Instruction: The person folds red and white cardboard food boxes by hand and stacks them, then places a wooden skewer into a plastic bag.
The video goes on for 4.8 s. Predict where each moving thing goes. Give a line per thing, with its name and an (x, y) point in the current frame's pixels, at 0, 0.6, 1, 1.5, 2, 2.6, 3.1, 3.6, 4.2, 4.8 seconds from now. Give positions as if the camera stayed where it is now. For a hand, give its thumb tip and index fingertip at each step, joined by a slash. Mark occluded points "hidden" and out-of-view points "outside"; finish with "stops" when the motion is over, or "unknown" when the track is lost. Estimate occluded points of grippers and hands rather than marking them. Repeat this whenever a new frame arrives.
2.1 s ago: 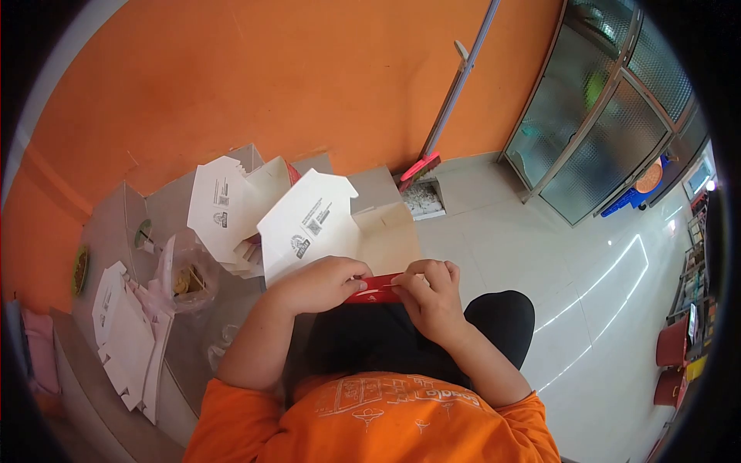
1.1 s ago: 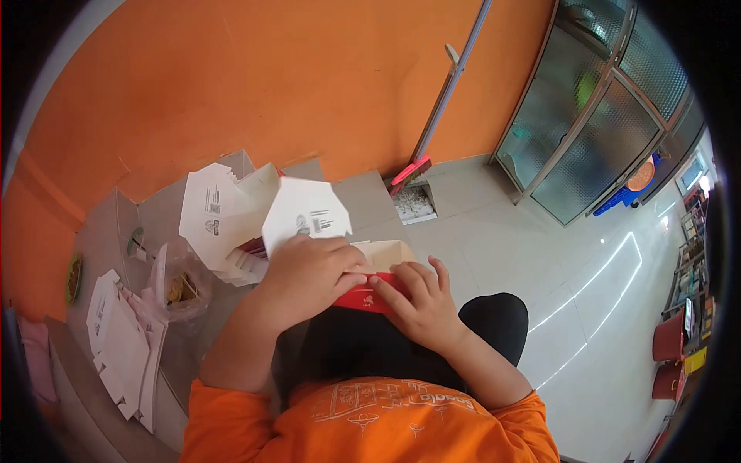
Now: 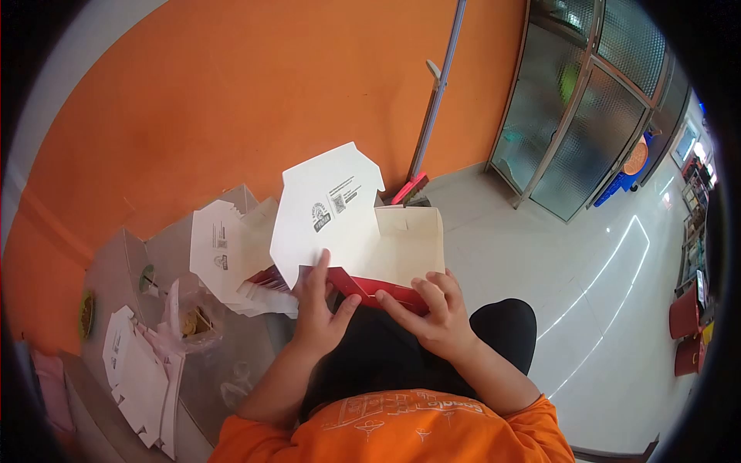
red and white cardboard food box: (365, 237) (358, 239) (353, 240) (375, 219) (380, 213) (370, 341) (360, 332) (326, 274) (233, 222) (208, 216)
left hand: (354, 294)/(330, 260) (336, 293)/(323, 270) (330, 287)/(320, 274) (354, 276)/(341, 259) (347, 294)/(336, 259) (313, 317)/(323, 304) (312, 334)/(322, 315) (288, 288)/(294, 277) (204, 261)/(227, 243) (278, 286)/(262, 263)
right hand: (410, 305)/(382, 295) (413, 298)/(391, 285) (395, 317)/(370, 306) (416, 317)/(408, 305) (422, 323)/(409, 314) (422, 327)/(415, 285) (420, 319)/(419, 288) (375, 292)/(376, 262) (276, 290)/(256, 264) (221, 218)/(221, 208)

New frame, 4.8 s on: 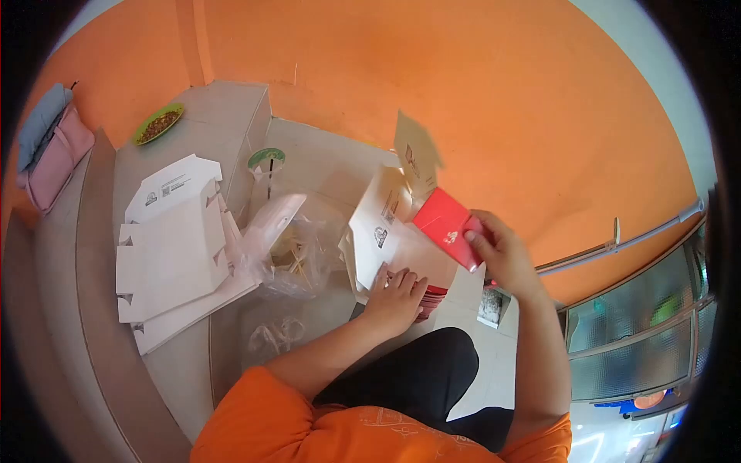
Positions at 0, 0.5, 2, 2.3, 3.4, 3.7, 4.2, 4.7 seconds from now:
red and white cardboard food box: (433, 203) (408, 220) (416, 226) (408, 233) (395, 223) stops
wooden skewer: hidden hidden hidden hidden (286, 244) (278, 230) (282, 222) (287, 228)
left hand: (418, 308)/(423, 278) (421, 309)/(427, 287) (407, 314)/(414, 285) (375, 364)/(390, 330) (269, 265)/(269, 246) (262, 258)/(263, 230) stops
right hand: (468, 234)/(466, 219) (436, 280)/(430, 258) (419, 286)/(410, 262) (419, 286)/(405, 264) (295, 268)/(293, 263) (286, 228)/(292, 225) (290, 218)/(296, 214) (287, 217)/(293, 216)

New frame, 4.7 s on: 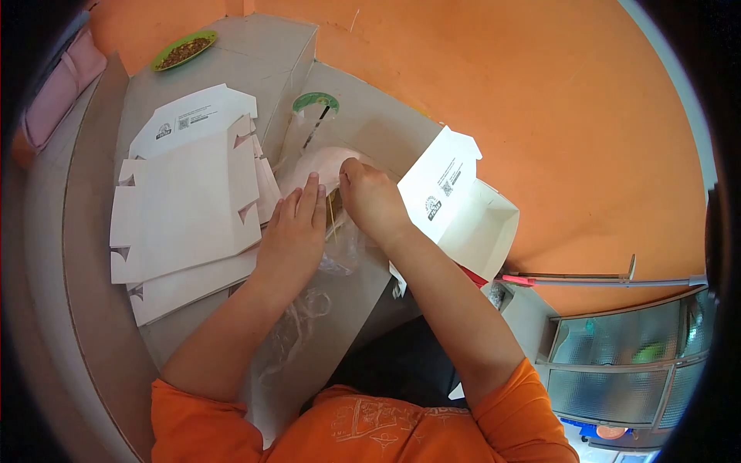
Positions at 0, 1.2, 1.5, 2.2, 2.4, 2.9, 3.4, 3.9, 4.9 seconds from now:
wooden skewer: (340, 191) (368, 226) (395, 220) (556, 374) (540, 370) (405, 242) hidden hidden hidden
left hand: (307, 224)/(319, 187) (323, 233)/(325, 192) (310, 227)/(322, 187) (308, 225)/(325, 188) (304, 221)/(323, 183) (293, 209)/(282, 191) (262, 256)/(247, 217) (254, 267)/(246, 220) (250, 262)/(245, 218)
right hand: (344, 178)/(349, 178) (390, 238)/(389, 222) (429, 245)/(429, 235) (590, 300)/(586, 298) (569, 294)/(566, 294) (433, 267)/(432, 258) (466, 344)/(465, 331) (508, 389)/(509, 385) (496, 390)/(498, 388)

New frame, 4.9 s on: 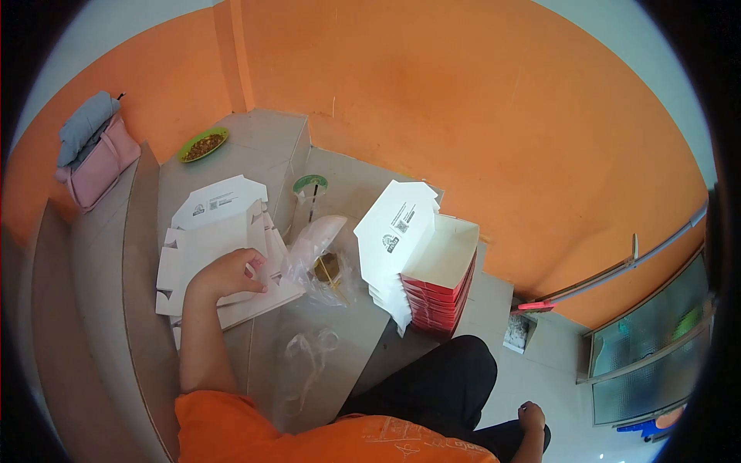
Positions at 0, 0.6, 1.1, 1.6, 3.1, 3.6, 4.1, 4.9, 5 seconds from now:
red and white cardboard food box: (212, 245) (213, 238) (210, 236) (155, 189) (576, 372) (593, 388) (588, 371) (591, 363) (590, 363)
left hand: (264, 293)/(261, 265) (262, 280)/(259, 255) (239, 250)/(236, 226) (149, 208)/(158, 189) (578, 412)/(588, 383) (595, 412)/(605, 404) (589, 409)/(597, 398) (595, 417)/(604, 407) (593, 419)/(602, 409)
right hand: (521, 411)/(523, 409) (521, 410)/(523, 409) (520, 410)/(524, 409) (520, 407)/(523, 405) (581, 456)/(596, 449) (585, 442)/(602, 434) stops

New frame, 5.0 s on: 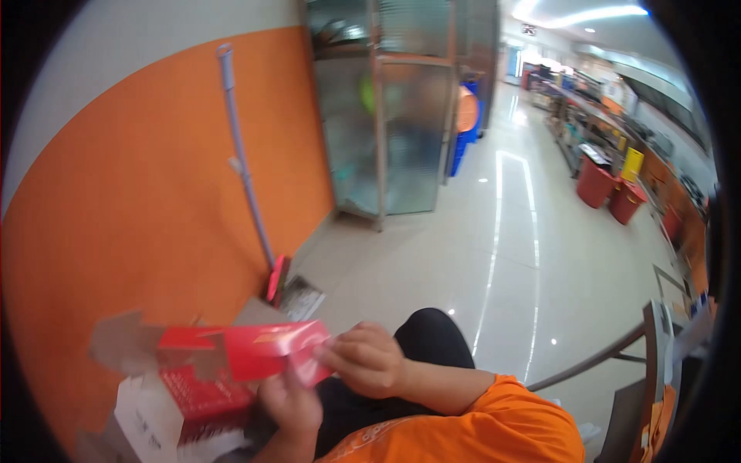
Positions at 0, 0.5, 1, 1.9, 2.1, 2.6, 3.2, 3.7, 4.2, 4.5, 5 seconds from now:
red and white cardboard food box: (226, 351) (241, 325) (272, 377) (260, 388) (263, 378) (284, 365) (286, 371) (299, 395) (248, 386) (257, 406) (253, 389)
left hand: (296, 358)/(292, 338) (280, 376)/(280, 362) (291, 423)/(290, 418) (298, 411)/(293, 400) (302, 408)/(283, 389) (230, 426)/(223, 406) (278, 440)/(268, 424) (318, 437)/(311, 424) (287, 434)/(285, 427) (293, 437)/(291, 433) (282, 414)/(282, 413)
right hand: (336, 362)/(319, 351) (321, 368)/(305, 341) (318, 376)/(311, 368) (315, 394)/(296, 389) (306, 393)/(292, 378) (332, 344)/(319, 341) (317, 337)/(307, 343) (321, 409)/(302, 389) (310, 407)/(305, 397) (327, 411)/(320, 411) (309, 401)/(300, 395)

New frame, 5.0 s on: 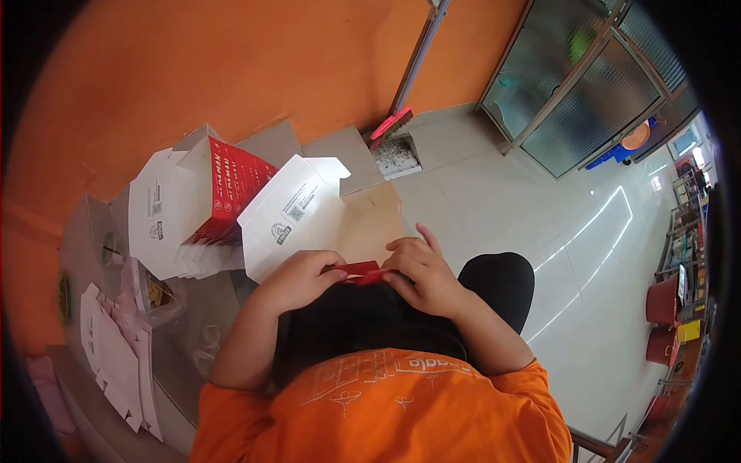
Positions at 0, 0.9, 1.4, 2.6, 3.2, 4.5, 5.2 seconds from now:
red and white cardboard food box: (330, 226) (325, 197) (372, 194) (416, 165) (410, 170) (427, 158) (354, 315)
left hand: (342, 273)/(341, 270) (343, 251)/(347, 232) (320, 226)/(315, 179) (361, 227)/(350, 181) (371, 226)/(364, 209) (368, 258)/(364, 201) (317, 302)/(323, 288)
right hand: (388, 278)/(386, 266) (391, 265)/(384, 259) (415, 257)/(409, 243) (442, 267)/(440, 263) (440, 271)/(433, 259) (417, 272)/(410, 262) (408, 292)/(392, 280)

